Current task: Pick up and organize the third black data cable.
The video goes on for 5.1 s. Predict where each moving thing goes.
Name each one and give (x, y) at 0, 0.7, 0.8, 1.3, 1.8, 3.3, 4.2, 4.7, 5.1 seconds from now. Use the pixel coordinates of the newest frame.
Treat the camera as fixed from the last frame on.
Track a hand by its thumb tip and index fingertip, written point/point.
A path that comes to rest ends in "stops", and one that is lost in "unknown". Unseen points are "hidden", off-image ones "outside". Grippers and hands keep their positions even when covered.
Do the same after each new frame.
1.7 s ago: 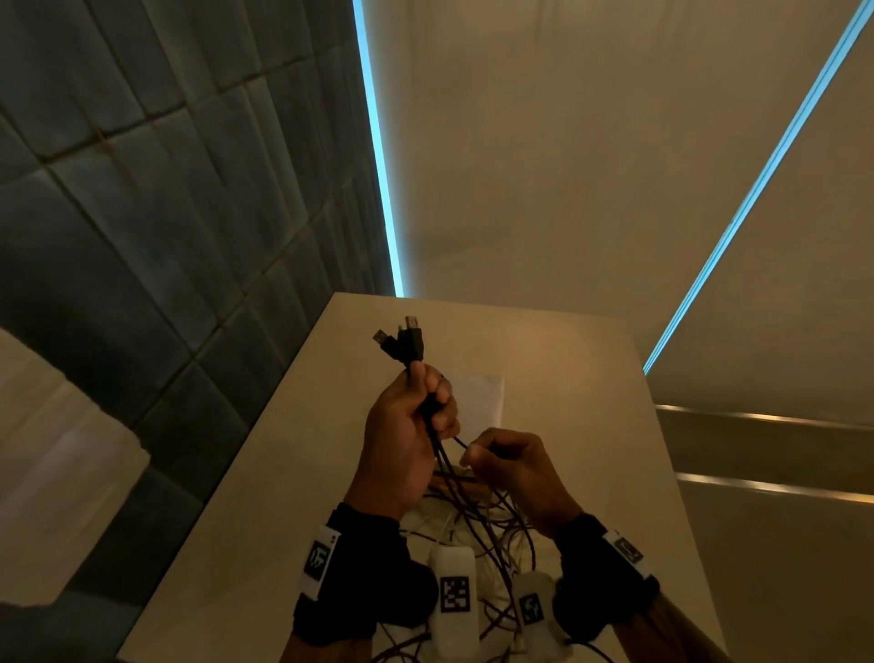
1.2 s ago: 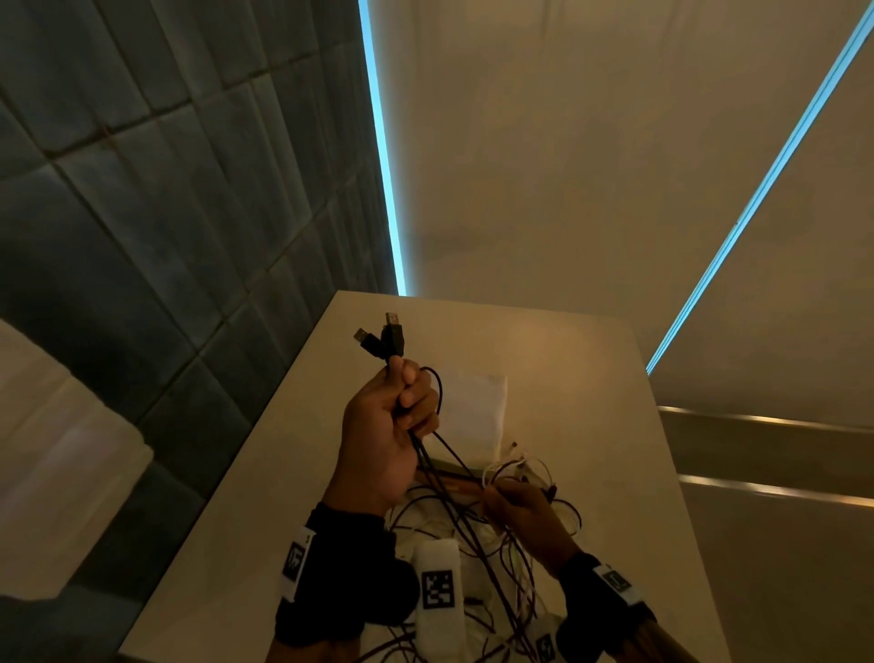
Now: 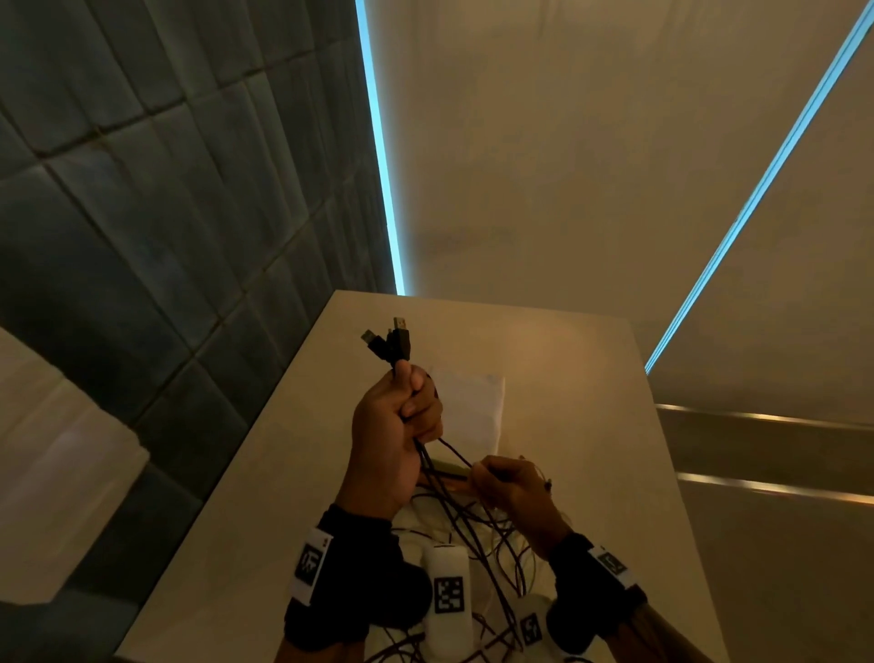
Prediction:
left hand: (403, 361)/(417, 388) (394, 373)/(411, 395) (398, 382)/(415, 401) (401, 360)/(416, 384) (389, 357)/(403, 384) (392, 355)/(406, 383) (401, 355)/(416, 382) (388, 359)/(403, 388) (396, 380)/(413, 400)
right hand: (472, 462)/(478, 494) (483, 423)/(479, 436) (477, 405)/(473, 416) (464, 449)/(463, 470) (484, 482)/(478, 502) (483, 486)/(483, 511) (475, 458)/(475, 476) (486, 490)/(492, 517) (481, 405)/(482, 416)

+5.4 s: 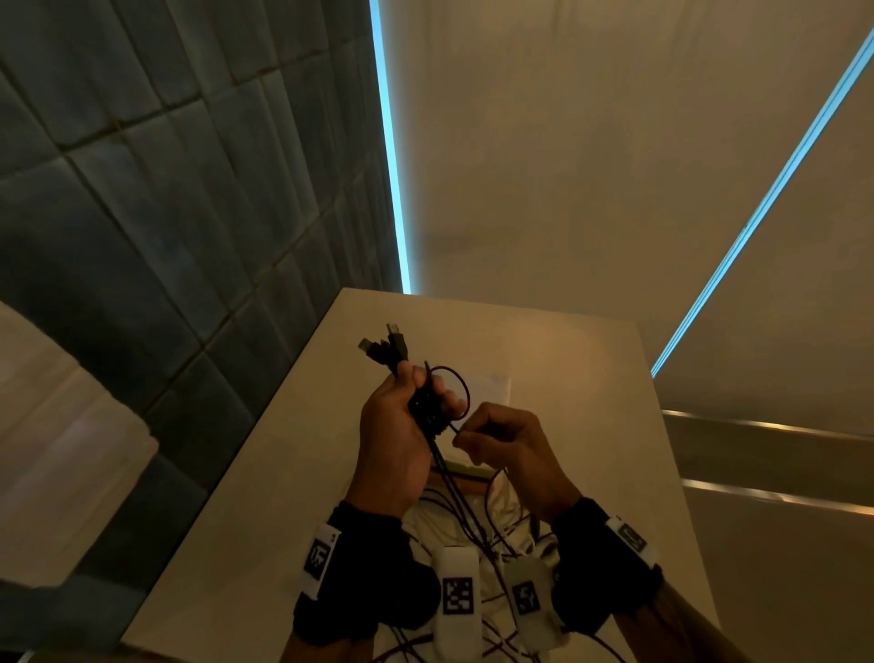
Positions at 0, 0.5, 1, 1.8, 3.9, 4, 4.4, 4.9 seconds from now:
bundle of black data cables: (429, 429) (422, 433) (412, 438) (425, 431) (515, 454) (510, 452) (446, 442) (476, 440)
left hand: (408, 364)/(425, 385) (408, 361)/(419, 385) (397, 369)/(412, 388) (405, 359)/(418, 386) (497, 382)/(510, 408) (493, 382)/(507, 409) (435, 375)/(457, 403) (454, 369)/(467, 392)
right hand: (462, 441)/(462, 446) (482, 480)/(477, 503) (508, 443)/(504, 458) (519, 477)/(518, 502) (581, 480)/(561, 467) (542, 472)/(528, 475) (766, 511)/(752, 525) (757, 565)/(757, 564)

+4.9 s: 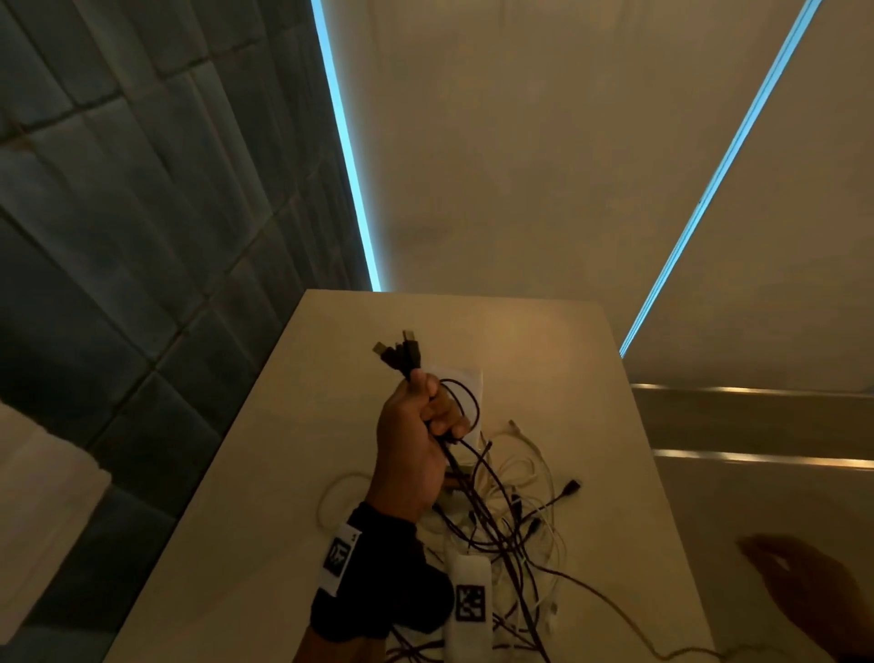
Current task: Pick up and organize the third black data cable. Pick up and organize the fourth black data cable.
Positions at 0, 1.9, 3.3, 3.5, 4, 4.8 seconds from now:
bundle of black data cables: (445, 443) (399, 437) (440, 449) (441, 452) (455, 456) (461, 437)
black USB data cable: (541, 509) (541, 509) (541, 509) (545, 502) (541, 456) (473, 464)
left hand: (418, 371)/(433, 395) (406, 374)/(420, 405) (427, 360)/(439, 385) (430, 365)/(439, 391) (450, 373)/(473, 397) (460, 368)/(481, 407)
right hand: (727, 534)/(727, 532) (617, 444)/(606, 460) (613, 526)/(595, 510) (578, 505)/(561, 484) (565, 436)/(561, 441) (481, 417)/(473, 437)

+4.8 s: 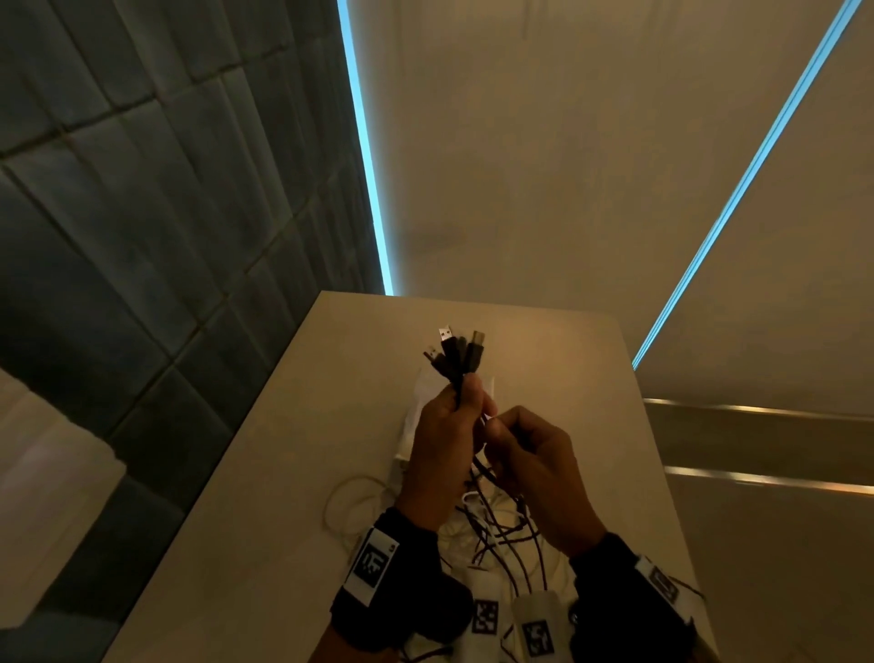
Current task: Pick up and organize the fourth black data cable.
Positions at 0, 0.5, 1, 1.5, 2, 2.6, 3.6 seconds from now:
bundle of black data cables: (472, 444) (435, 456) (402, 448) (419, 448) (418, 454) (372, 455) (391, 453)
black USB data cable: (489, 472) (462, 475) (462, 486) (460, 419) (456, 468) (432, 495) (434, 465)
left hand: (474, 376)/(493, 415) (415, 359)/(434, 405) (374, 342)/(398, 391) (410, 379)/(427, 416) (391, 364)/(404, 398) (337, 355)/(354, 391) (364, 362)/(378, 398)
right hand: (493, 425)/(484, 445) (473, 472)/(483, 500) (490, 499)/(506, 526) (473, 444)/(480, 451) (472, 474)/(479, 495) (463, 515)/(478, 539) (458, 474)/(469, 500)

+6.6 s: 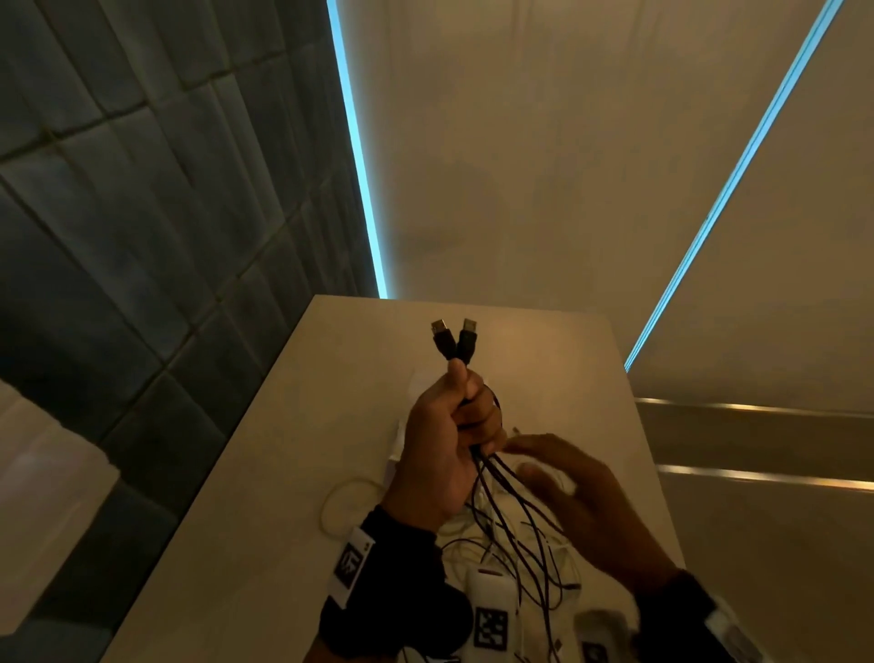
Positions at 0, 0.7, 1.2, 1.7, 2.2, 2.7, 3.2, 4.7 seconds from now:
bundle of black data cables: (478, 451) (501, 454) (403, 426) (380, 446) (395, 461) (446, 443) (411, 454) (389, 452)
thin black data cable: (472, 488) (472, 488) (472, 488) (472, 488) (477, 490) (462, 456) (445, 471) (429, 476)
left hand: (459, 360)/(472, 399) (485, 367)/(501, 409) (344, 323)/(359, 357) (355, 341)/(365, 373) (378, 367)/(392, 397) (466, 396)/(481, 419) (404, 375)/(423, 395) (371, 370)/(384, 388)
right hand: (518, 467)/(496, 451) (564, 470)/(533, 470) unknown

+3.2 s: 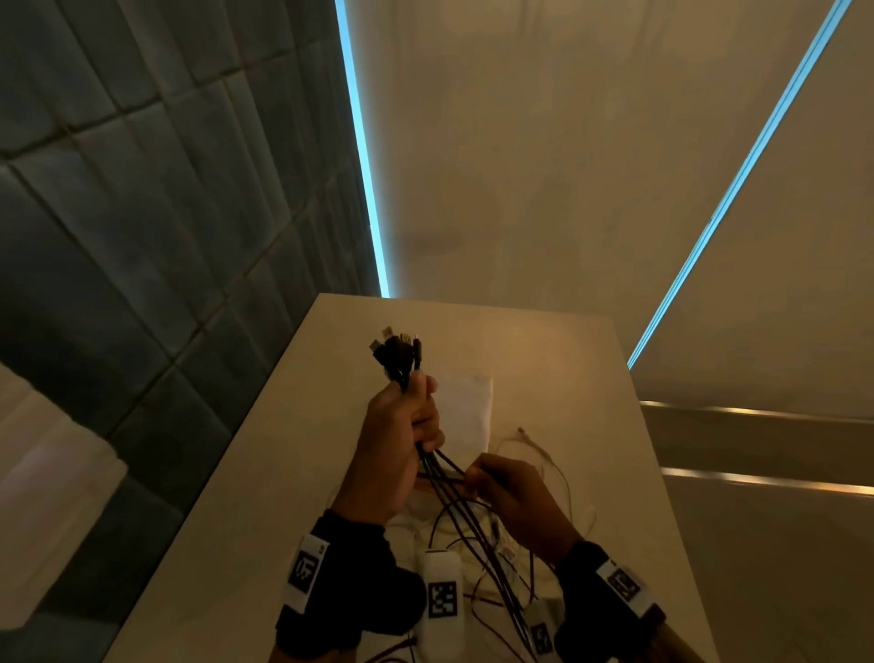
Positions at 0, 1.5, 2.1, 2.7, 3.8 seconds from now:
bundle of black data cables: (423, 451) (403, 449) (388, 452) (410, 447) (388, 449)
thin black data cable: (457, 469) (442, 473) (448, 414) (440, 453) (441, 391)
left hand: (417, 373)/(436, 393) (385, 368)/(398, 385) (372, 372)/(387, 392) (400, 367)/(411, 389) (384, 383)/(395, 400)
right hand: (469, 468)/(468, 494) (461, 488)/(466, 516) (481, 421)/(479, 436) (448, 457)/(448, 479) (466, 404)/(463, 416)

